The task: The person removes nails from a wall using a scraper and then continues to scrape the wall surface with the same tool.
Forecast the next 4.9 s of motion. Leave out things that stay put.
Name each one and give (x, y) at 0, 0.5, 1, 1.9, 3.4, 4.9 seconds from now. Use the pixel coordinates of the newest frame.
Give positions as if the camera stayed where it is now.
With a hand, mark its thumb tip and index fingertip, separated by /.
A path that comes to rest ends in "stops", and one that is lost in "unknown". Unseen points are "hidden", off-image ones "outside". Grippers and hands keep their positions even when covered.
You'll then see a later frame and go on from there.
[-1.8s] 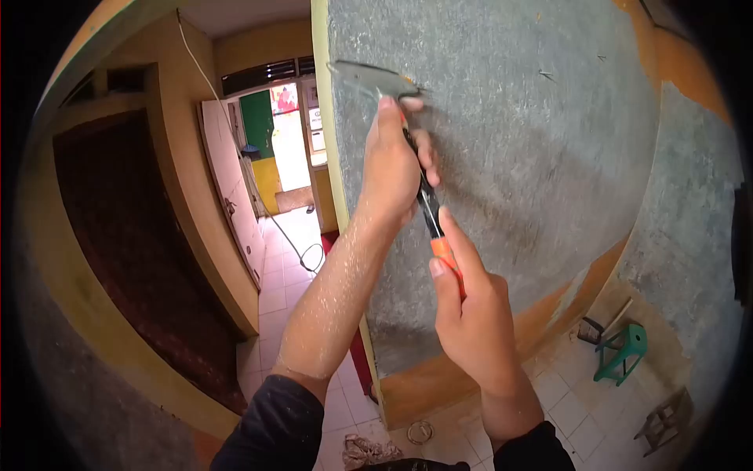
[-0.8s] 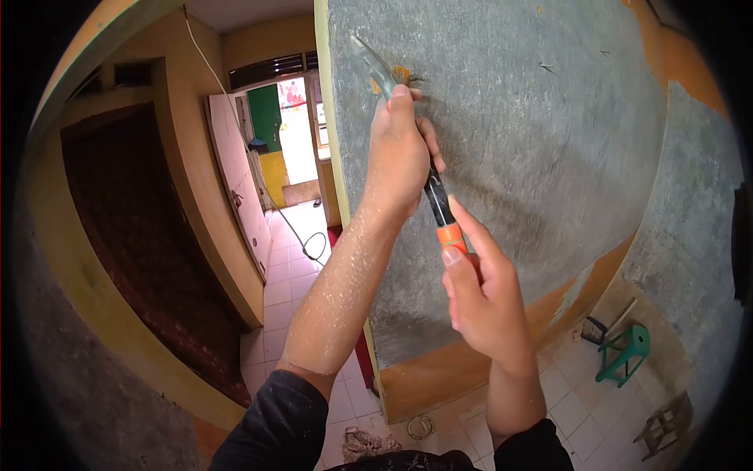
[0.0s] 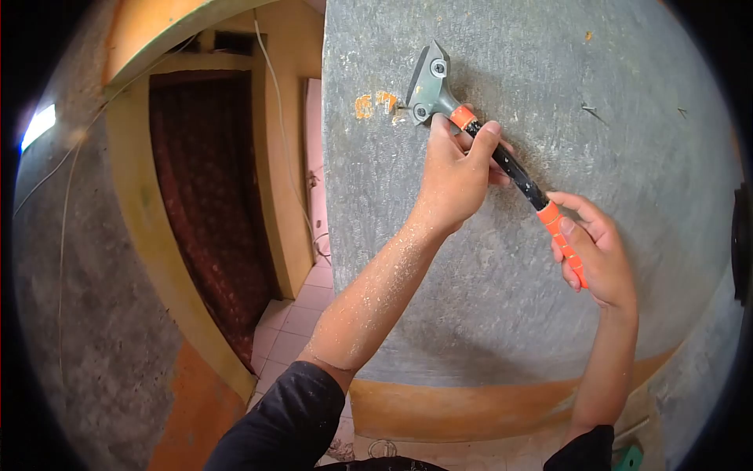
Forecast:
wall scraper with orange and black handle: (509, 165) (522, 145) (521, 143) (520, 133) (335, 226) (329, 237)
left hand: (494, 124)/(479, 121) (488, 96)/(485, 103) (476, 91)/(477, 95) (479, 93)/(473, 91) (354, 177)/(369, 154) (355, 179)/(372, 161)
right hand: (564, 220)/(549, 202) (589, 208)/(585, 189) (594, 206)/(591, 184) (597, 188)/(596, 168) (314, 326)/(336, 295) (298, 317)/(323, 289)

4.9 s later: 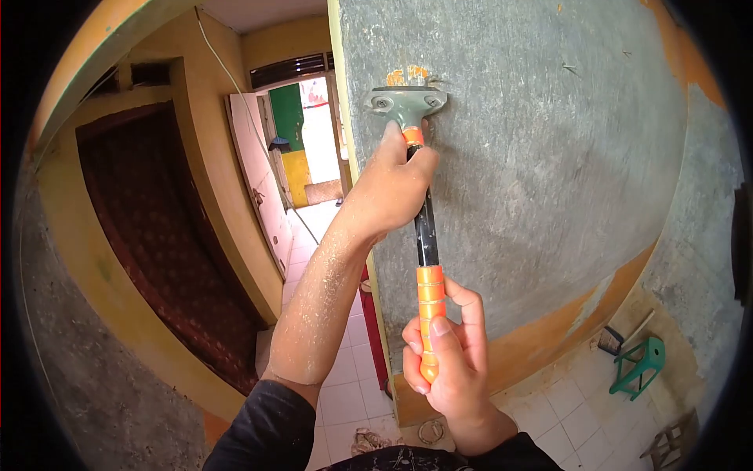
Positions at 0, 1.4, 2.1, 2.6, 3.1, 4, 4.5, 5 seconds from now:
wall scraper with orange and black handle: (424, 224) (414, 205) (413, 214) (422, 215) (418, 202) (415, 200) stops
left hand: (426, 156)/(423, 136) (401, 140)/(393, 121) (403, 143)/(397, 122) (411, 135)/(403, 127) (409, 132)/(400, 128) (418, 125)/(406, 123) (412, 134)/(403, 132) (411, 130)/(404, 130)
right hand: (437, 320)/(437, 281) (452, 309)/(440, 270) (448, 316)/(439, 271) (463, 312)/(445, 266) (449, 303)/(433, 257) (443, 302)/(423, 257) (443, 309)/(424, 262) (438, 301)/(421, 256)

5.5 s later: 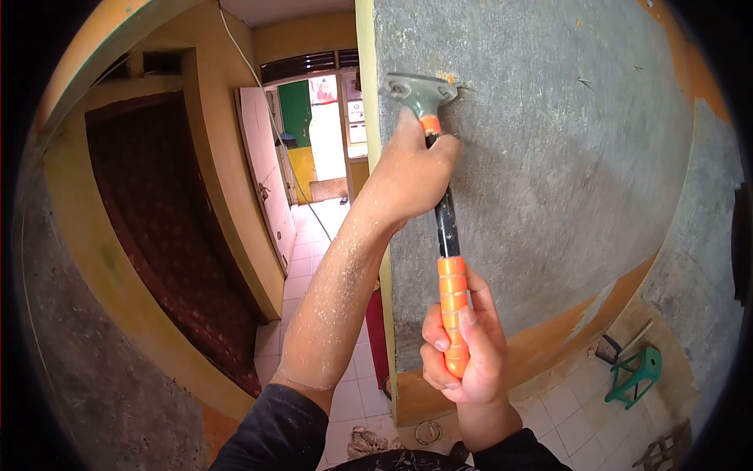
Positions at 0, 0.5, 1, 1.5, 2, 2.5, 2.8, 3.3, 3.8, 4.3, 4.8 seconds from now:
wall scraper with orange and black handle: (445, 212) (444, 208) (459, 214) (476, 368) (526, 394) (549, 372) (581, 364) (619, 341) (627, 302) (646, 291) (655, 287)
left hand: (443, 141)/(436, 138) (442, 139)/(437, 134) (451, 145)/(438, 129) (466, 338)/(459, 331) (511, 375)/(522, 373) (540, 346)/(551, 351) (571, 341)/(581, 344) (614, 320)/(619, 324) (624, 279)/(628, 285) (643, 272)/(646, 277) (658, 271)/(657, 273)
right hand: (470, 304)/(452, 261) (468, 300)/(451, 256) (490, 301)/(473, 260) (505, 406)/(494, 388) (544, 422)/(534, 419) (558, 400)/(549, 401) (589, 390)/(582, 389) (626, 362)/(621, 364) (630, 323)/(624, 324) (650, 309)/(647, 313) (658, 303)/(656, 309)

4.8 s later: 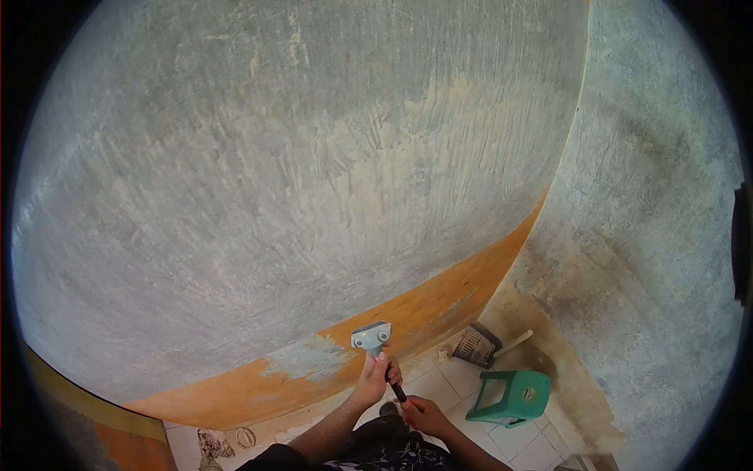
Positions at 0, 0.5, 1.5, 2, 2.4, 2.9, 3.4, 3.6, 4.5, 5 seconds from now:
wall scraper with orange and black handle: (388, 377) (411, 324) (480, 181) (497, 160) (502, 153) (504, 152) (508, 147) (507, 153) (538, 87) (534, 93)
left hand: (383, 353)/(390, 350) (414, 304)/(412, 295) (481, 142)/(476, 138) (502, 118)/(497, 118) (503, 109)/(501, 108) (505, 109)/(501, 109) (507, 103)/(503, 103) (506, 110)/(502, 110) (539, 44)/(532, 52) (534, 51)/(528, 54)
right hand: (402, 405)/(400, 412) (423, 354)/(420, 359) (509, 225)/(480, 227) (516, 208)/(490, 209) (521, 201)/(496, 201) (526, 200)/(501, 202) (531, 194)/(504, 196) (529, 199)/(503, 200) (559, 134)/(533, 132) (558, 141)/(531, 139)

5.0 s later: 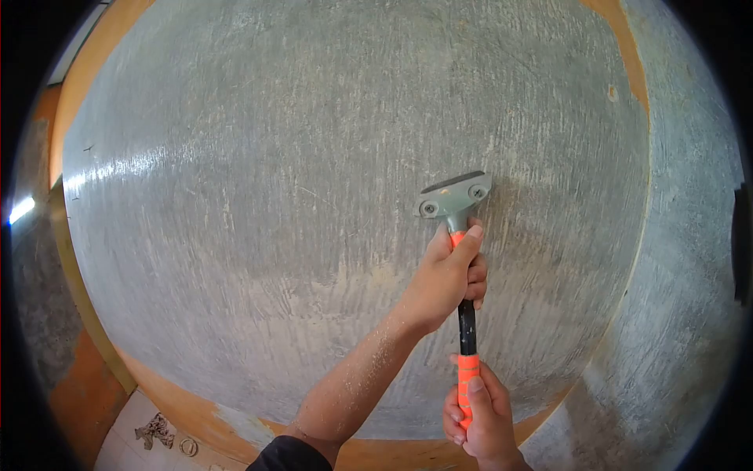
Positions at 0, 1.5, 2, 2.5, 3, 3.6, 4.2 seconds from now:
wall scraper with orange and black handle: (465, 298) (550, 217) (551, 214) (538, 267) (544, 269) (549, 275) (447, 436)
left hand: (480, 228)/(483, 232) (567, 147)/(553, 160) (567, 143)/(556, 155) (560, 200)/(555, 206) (565, 201)/(556, 212) (565, 209)/(552, 220) (459, 406)/(461, 405)
right hand: (477, 376)/(450, 360) (558, 295)/(529, 281) (562, 290)/(533, 279) (542, 341)/(516, 327) (548, 335)/(521, 325) (558, 343)/(530, 331) (449, 466)/outside

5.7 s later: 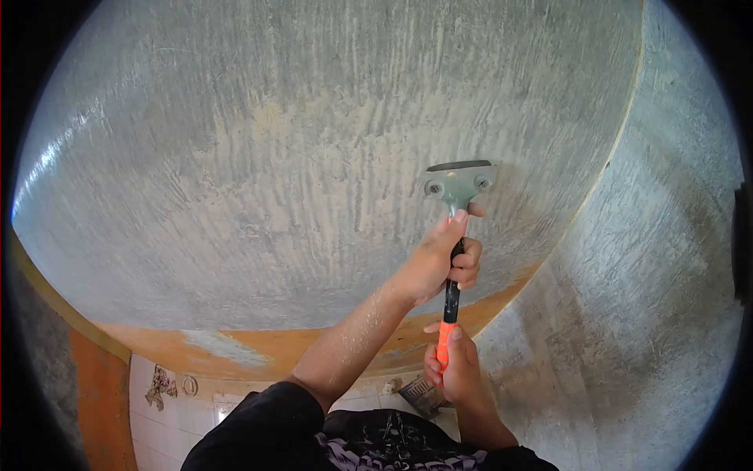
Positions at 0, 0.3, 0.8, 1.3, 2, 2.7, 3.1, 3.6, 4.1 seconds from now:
wall scraper with orange and black handle: (454, 271) (464, 248) (464, 252) (467, 246) (419, 339) (430, 317) (446, 304) (451, 302) (453, 300)
left hand: (460, 207)/(486, 216) (467, 178)/(496, 187) (468, 182)/(495, 195) (472, 172)/(499, 188) (430, 298)/(439, 305) (441, 268)/(455, 274) (449, 240)/(470, 254) stops
right hand: (460, 325)/(429, 329) (465, 309)/(433, 315) (466, 310)/(436, 315) unknown

